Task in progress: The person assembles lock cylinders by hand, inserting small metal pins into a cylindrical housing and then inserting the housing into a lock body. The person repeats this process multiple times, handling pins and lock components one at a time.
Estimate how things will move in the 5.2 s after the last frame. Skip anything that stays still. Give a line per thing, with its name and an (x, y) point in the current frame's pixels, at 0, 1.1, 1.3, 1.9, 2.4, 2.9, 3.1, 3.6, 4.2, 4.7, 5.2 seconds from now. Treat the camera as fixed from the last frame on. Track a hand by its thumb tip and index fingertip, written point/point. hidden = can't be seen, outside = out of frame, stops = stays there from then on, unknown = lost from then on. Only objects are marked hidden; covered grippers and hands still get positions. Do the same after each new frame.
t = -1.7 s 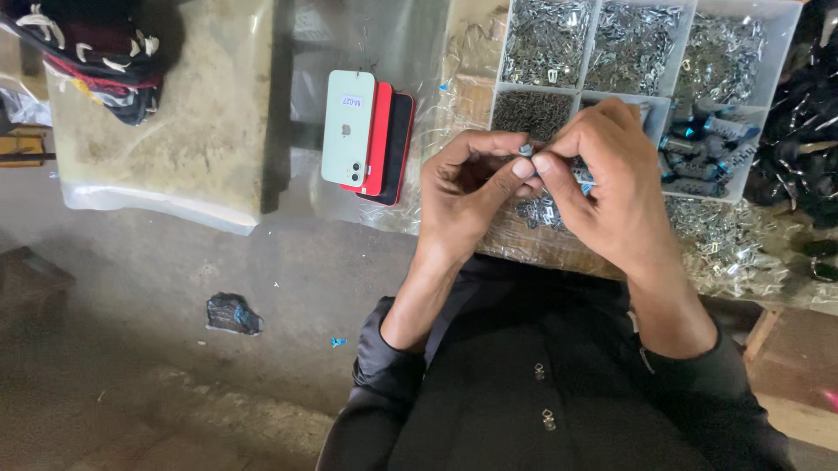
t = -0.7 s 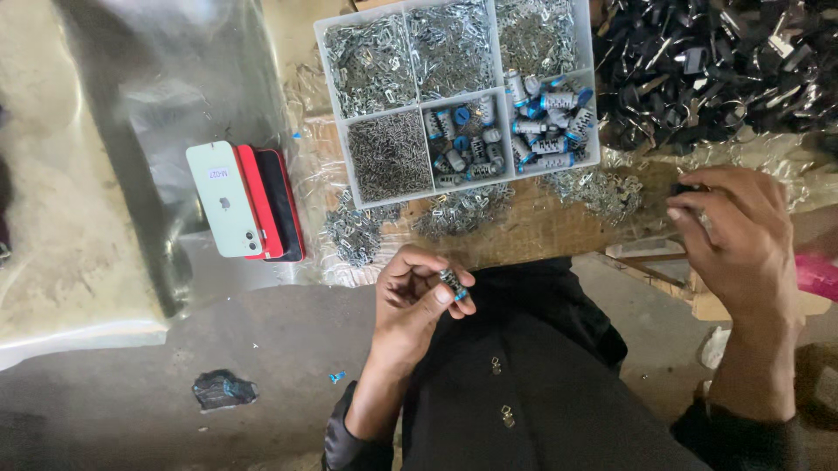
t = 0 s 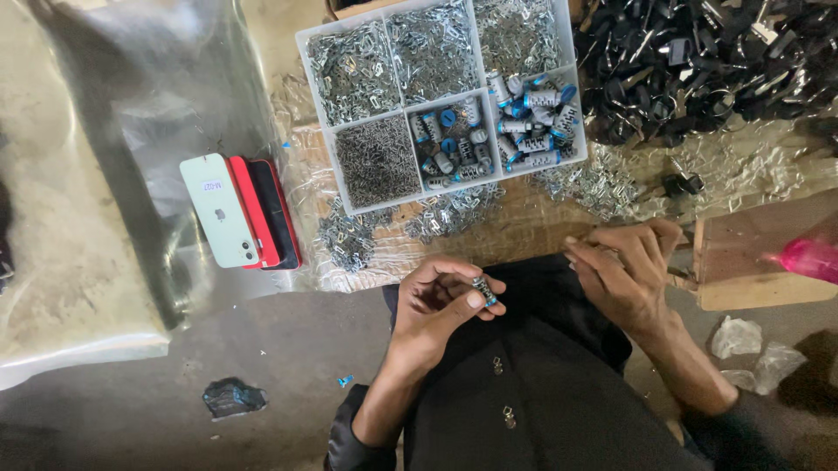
grey lock cylinder with blue end: (484, 290) (447, 303) (440, 302) (426, 311) (438, 305) (429, 312) (431, 315) (443, 329) (414, 305) (423, 304) (424, 318)
left hand: (478, 297)/(474, 275) (448, 312)/(450, 290) (439, 313)/(440, 289) (422, 316)/(426, 296) (434, 310)/(438, 291) (422, 311)/(430, 292) (424, 317)/(431, 297) (439, 329)/(446, 309) (412, 312)/(411, 288) (423, 317)/(424, 292) (421, 327)/(424, 305)
right hand: (565, 254)/(568, 245) (487, 289)/(496, 234) (489, 286)/(484, 278) (426, 316)/(446, 322) (471, 272)/(487, 210) (456, 294)/(451, 296) (429, 314)/(439, 319) (444, 322)/(466, 330) (468, 275)/(481, 218) (454, 300)/(454, 297) (426, 332)/(441, 341)

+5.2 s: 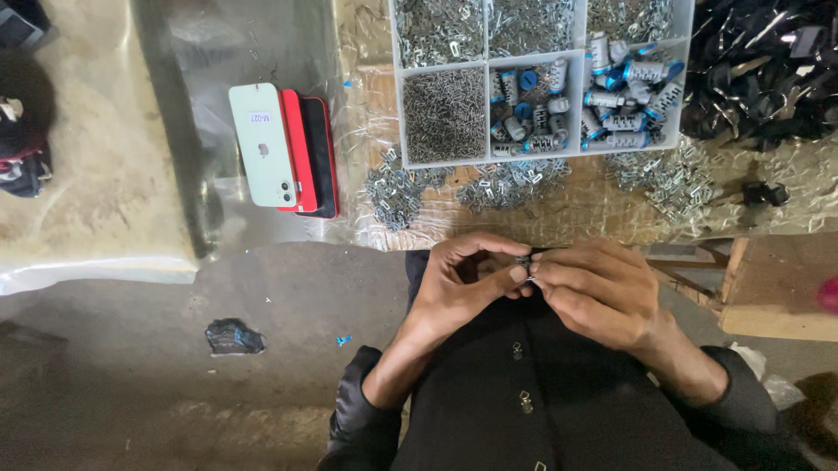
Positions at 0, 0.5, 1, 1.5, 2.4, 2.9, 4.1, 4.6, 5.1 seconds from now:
grey lock cylinder with blue end: (524, 266) (532, 297) (492, 259) (469, 276) (349, 312) (400, 302) (464, 336) (524, 370) outside
black-headed keys on ring: (763, 195) (763, 195) (763, 195) (763, 195) hidden hidden hidden (549, 296) (628, 353)
left hand: (520, 274)/(526, 252) (530, 310)/(538, 287) (486, 270)/(487, 243) (465, 290)/(468, 263) (345, 314)/(345, 293) (399, 315)/(402, 289) (472, 356)/(463, 328) (530, 405)/(521, 395) (485, 420)/(457, 381)
right hand: (531, 279)/(553, 290) (546, 305)/(558, 243) (522, 264)/(523, 260) (478, 287)/(481, 278) (363, 312)/(358, 309) (402, 307)/(402, 304) (719, 305)/(720, 297) (535, 357)/(514, 317) outside

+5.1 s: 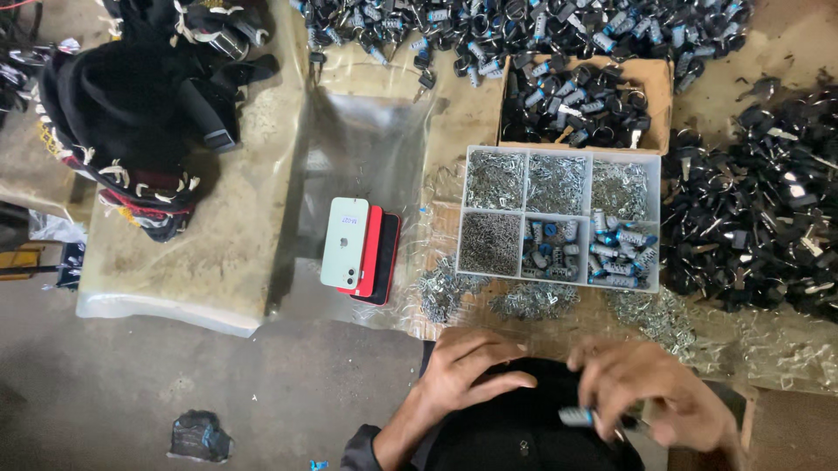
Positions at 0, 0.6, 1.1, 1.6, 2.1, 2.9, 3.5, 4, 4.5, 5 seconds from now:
grey lock cylinder with blue end: hidden hidden hidden hidden (448, 241) (471, 248) (481, 251) (482, 259) stops
grey lock cylinder with blue end: hidden hidden hidden hidden hidden (510, 251) (519, 257) (514, 270) (515, 274) (515, 266)
black-headed keys on ring: hidden hidden (769, 332) (740, 328) stops
left hand: (528, 388)/(515, 354) (481, 332)/(474, 326) (549, 266)/(551, 248) (516, 233)/(507, 225) (434, 231)/(444, 223) (466, 250)/(468, 229) (476, 254)/(479, 232) (479, 264)/(479, 242) (478, 267)/(480, 245) (479, 268)/(478, 249)
right hand: (675, 423)/(616, 432) (785, 298)/(792, 285) (757, 337)/(780, 328) (562, 271)/(566, 252) (480, 229)/(494, 230) (480, 238)/(486, 236) (491, 245)/(497, 247) (487, 257)/(496, 260) (486, 260)/(498, 262) (488, 268)/(498, 264)

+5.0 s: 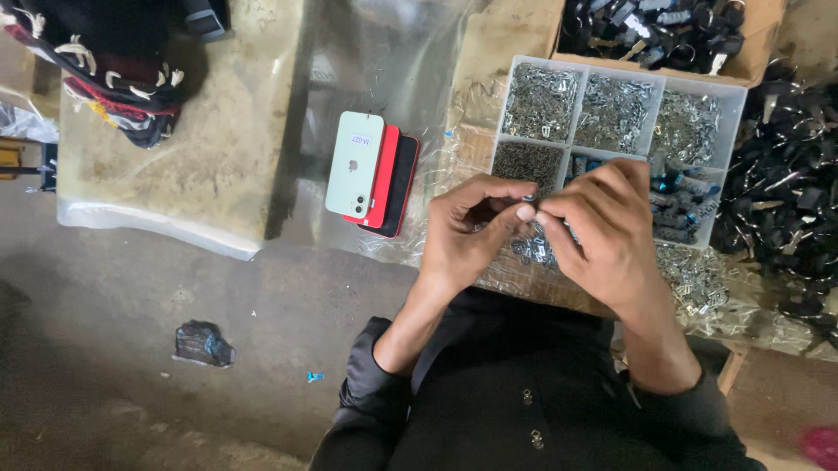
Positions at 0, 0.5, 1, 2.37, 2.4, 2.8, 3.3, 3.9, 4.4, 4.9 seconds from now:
grey lock cylinder with blue end: (530, 207) (487, 188) (524, 194) (524, 200) (523, 199) (519, 197) (518, 201) (519, 187) (529, 191) (536, 186)
grey lock cylinder with blue end: (580, 214) (581, 203) (581, 192) (579, 217) (577, 216) (572, 207) (591, 179) hidden hidden hidden
left hand: (526, 213)/(528, 189) (483, 187)/(480, 169) (517, 197)/(519, 172) (518, 202)/(521, 180) (515, 201)/(518, 178) (510, 200)/(512, 178) (511, 203)/(515, 180) (510, 189)/(512, 165) (521, 195)/(522, 171) (522, 188)/(528, 167)
right hand: (538, 214)/(553, 210) (530, 175)/(544, 168) (549, 185)/(554, 179) (536, 193)/(546, 197) (535, 191)/(545, 196) (533, 197)/(542, 193) (534, 186)/(560, 180) (549, 161)/(561, 159) (546, 183)/(552, 184) (620, 192)/(628, 169)

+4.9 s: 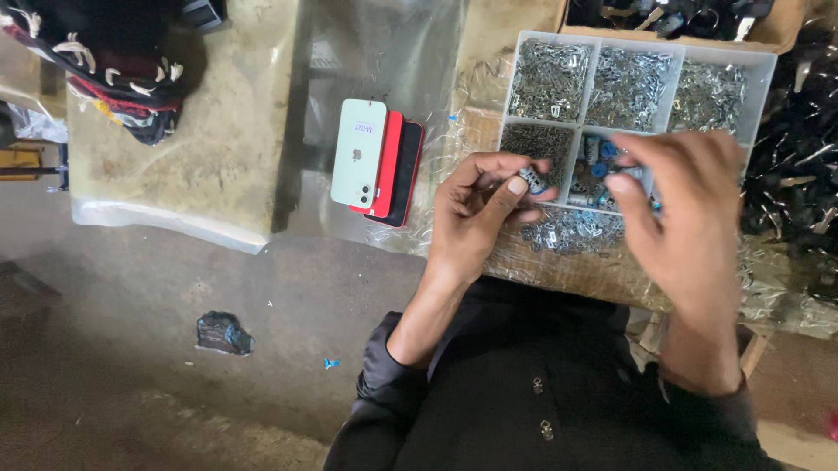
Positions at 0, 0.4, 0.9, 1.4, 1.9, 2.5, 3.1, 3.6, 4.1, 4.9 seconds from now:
grey lock cylinder with blue end: (532, 181) (546, 208) (587, 290) (604, 294) (620, 305) (623, 310) (614, 303) (613, 309) (615, 306) (602, 299)
black-headed keys on ring: hidden hidden (793, 303) (785, 285) stops
left hand: (517, 183)/(523, 161) (522, 208)/(532, 189) (580, 291)/(580, 274) (596, 293)/(600, 277) (609, 307)/(616, 287) (617, 310)/(627, 295) (612, 297)/(616, 284) (609, 305)/(616, 292) (611, 310)/(614, 295) (600, 295)/(606, 282)
right hand: (621, 185)/(631, 160) (791, 304)/(807, 298) (820, 309)/(810, 293) (707, 307)/(721, 295) (692, 319)/(699, 322) (630, 307)/(661, 323) (654, 292)/(687, 259) (641, 314)/(653, 308) (627, 330)/(630, 313) (650, 280)/(656, 278)

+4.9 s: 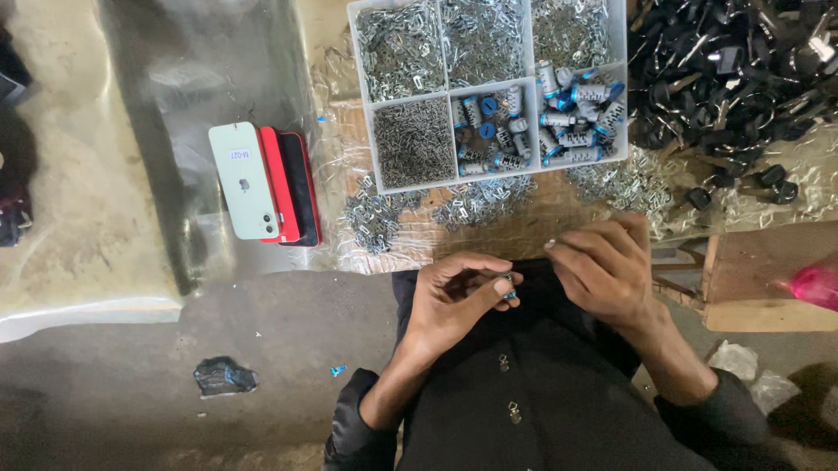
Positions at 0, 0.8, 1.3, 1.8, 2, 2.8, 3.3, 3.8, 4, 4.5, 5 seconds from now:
grey lock cylinder with blue end: (507, 287) (506, 286) (504, 286) (505, 273) (505, 275) (502, 290) (475, 286) (477, 284) (474, 284) (492, 292) (494, 293)
left hand: (503, 283)/(507, 266) (497, 284)/(504, 264) (496, 284)/(501, 266) (496, 276)/(503, 262) (495, 278)/(503, 264) (499, 296)/(503, 280) (470, 284)/(473, 264) (471, 281)/(474, 262) (468, 282)/(470, 262) (486, 290)/(491, 270) (490, 299)/(494, 282)
right hand: (553, 248)/(554, 248) (519, 279)/(528, 275) (587, 220)/(594, 212) (509, 274)/(517, 262) (510, 279)/(519, 272) (506, 299)/(520, 285) (505, 271)/(502, 256) (518, 264)/(524, 258) (513, 273)/(513, 260) (497, 291)/(498, 285) (504, 300)/(517, 300)

